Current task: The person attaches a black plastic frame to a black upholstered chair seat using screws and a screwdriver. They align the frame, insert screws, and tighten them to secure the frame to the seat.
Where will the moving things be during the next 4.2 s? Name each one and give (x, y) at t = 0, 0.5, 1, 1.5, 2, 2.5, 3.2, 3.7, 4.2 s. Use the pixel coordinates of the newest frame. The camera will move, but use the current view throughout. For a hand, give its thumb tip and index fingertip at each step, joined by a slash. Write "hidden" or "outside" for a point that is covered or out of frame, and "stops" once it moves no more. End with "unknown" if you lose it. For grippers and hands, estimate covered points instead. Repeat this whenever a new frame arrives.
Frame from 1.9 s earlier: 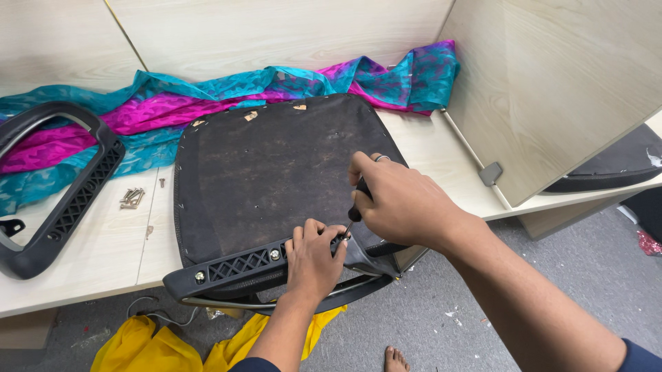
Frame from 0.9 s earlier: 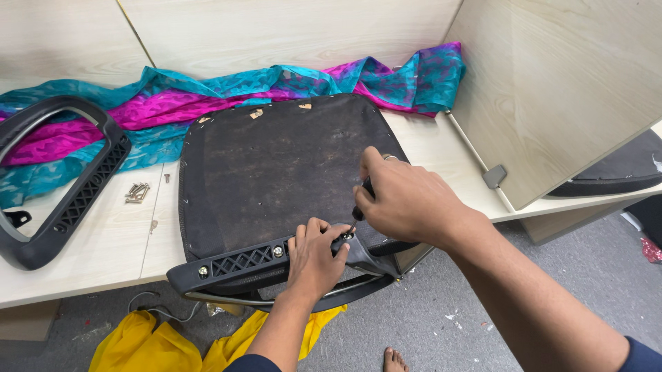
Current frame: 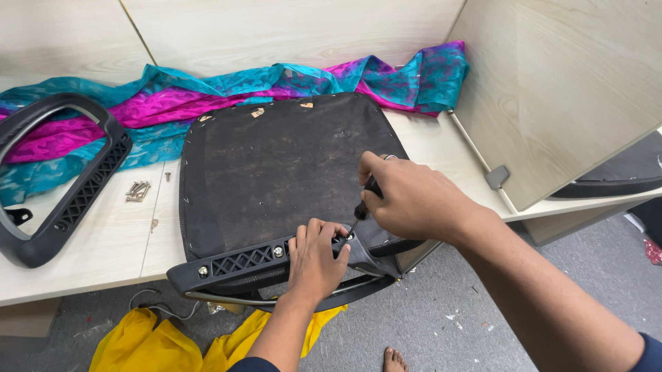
black-handled screwdriver: (361, 210) (363, 208) (362, 213) (351, 217) (366, 211) (357, 224) (354, 223) (349, 208) (353, 210)
left hand: (347, 251)/(344, 233) (350, 243)/(343, 233) (357, 250)/(341, 227) (352, 256)/(344, 232) (324, 279)/(330, 224) (326, 277)/(324, 220) (360, 237)/(351, 233) (352, 233)/(343, 236) (351, 236)/(347, 229)
right hand: (365, 197)/(370, 181) (368, 196)/(375, 181) (365, 211)/(371, 196) (346, 214)/(361, 199) (383, 204)/(386, 196) (368, 216)/(372, 215) (369, 215)/(376, 211) (364, 203)/(342, 193) (349, 209)/(339, 177)

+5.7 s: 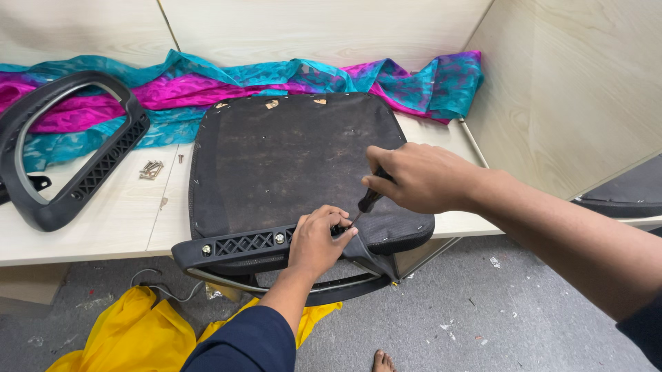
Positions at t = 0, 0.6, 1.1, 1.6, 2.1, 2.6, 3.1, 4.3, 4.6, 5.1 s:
left hand: (354, 232)/(348, 228) (356, 232)/(348, 227) (350, 241)/(347, 216) (320, 248)/(318, 217) (300, 251)/(297, 222) (300, 254)/(299, 226) (298, 256)/(300, 232) (284, 268)/(279, 222) stops
right hand: (373, 186)/(391, 179) (369, 190)/(390, 178) (359, 195)/(375, 180) (375, 187)/(385, 173) (375, 198)/(376, 185) (367, 190)/(371, 176) (370, 198)/(369, 185) (360, 180)/(375, 170) (373, 203)/(368, 192) (372, 180)/(396, 192)

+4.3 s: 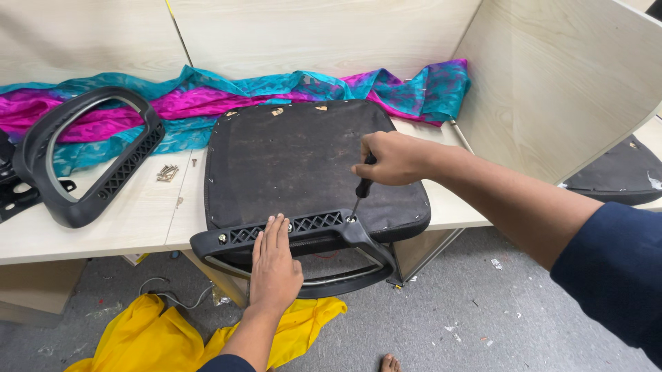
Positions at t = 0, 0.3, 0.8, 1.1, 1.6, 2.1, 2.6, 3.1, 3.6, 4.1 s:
black-handled screwdriver: (363, 189) (362, 196) (371, 192) (369, 193) (322, 200) (315, 201) (313, 201) (307, 200) (301, 194) (298, 195)
left hand: (289, 261)/(284, 218) (284, 263)/(284, 221) (287, 263)/(282, 222) (290, 236)/(282, 227) stops
right hand: (358, 175)/(372, 166) (371, 194)/(366, 185) (370, 174)/(392, 186) (365, 178)/(385, 185) (324, 186)/(336, 192) (316, 190)/(328, 193) (315, 188)/(325, 193) (310, 192)/(321, 190) (303, 175)/(312, 160) (304, 180)/(303, 163)

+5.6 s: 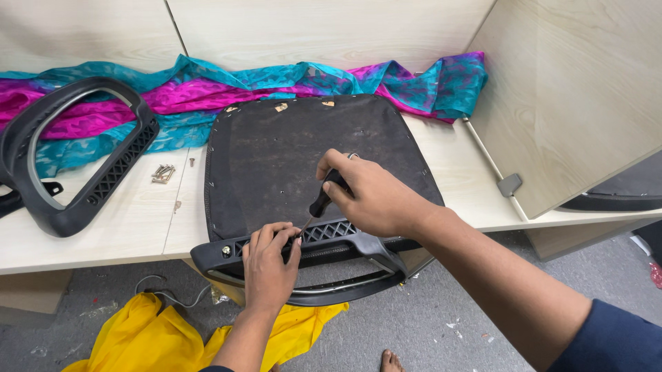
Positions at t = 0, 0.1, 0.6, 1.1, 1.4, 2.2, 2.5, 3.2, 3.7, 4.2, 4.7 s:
black-handled screwdriver: (319, 207) (319, 207) (318, 206) (324, 204) (315, 206) (306, 204) (309, 203) (300, 201) (304, 200) (305, 206) (299, 206)
left hand: (298, 244)/(297, 233) (298, 244)/(297, 232) (299, 243)/(296, 235) (301, 243)/(297, 234) (304, 244)/(296, 228) (305, 255)/(296, 220) (303, 254)/(300, 224) (306, 236)/(300, 230) stops
right hand: (322, 187)/(323, 176) (328, 188)/(335, 183) (322, 187)/(321, 166) (337, 180)/(351, 175) (327, 191)/(339, 182) (315, 186)/(331, 176) (311, 188)/(331, 181) (305, 178)/(316, 179) (303, 182)/(318, 161) (310, 192)/(317, 156) (303, 195)/(305, 166)

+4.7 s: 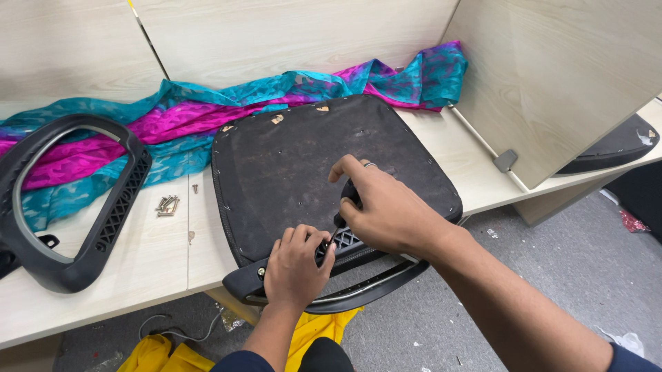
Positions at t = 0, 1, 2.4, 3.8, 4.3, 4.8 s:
black-handled screwdriver: (341, 218) (352, 216) (346, 218) (342, 215) (351, 214) (355, 214)
right hand: (344, 206)/(339, 179) (358, 198)/(366, 192) (347, 203)/(345, 187) (343, 194)/(350, 188) (354, 195)/(363, 186) (361, 195)/(361, 177)

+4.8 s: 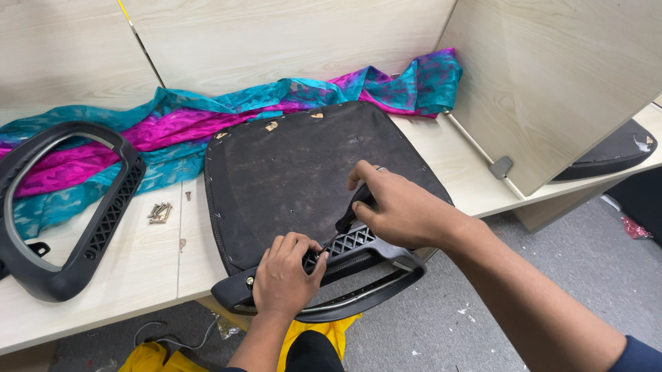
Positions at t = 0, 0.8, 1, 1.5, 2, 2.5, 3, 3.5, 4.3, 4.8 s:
black-handled screwdriver: (344, 223) (330, 228) (329, 229) (334, 225) (332, 223) (331, 226) (332, 230) (335, 231) (333, 229) (338, 227)
right hand: (350, 204)/(351, 185) (331, 215)/(331, 197) (326, 211)/(339, 202) (332, 204)/(349, 194) (332, 209)/(331, 186) (327, 210)/(336, 200) (332, 214)/(342, 209) (334, 212)/(350, 207) (331, 209)/(339, 203) (338, 206)/(351, 198)

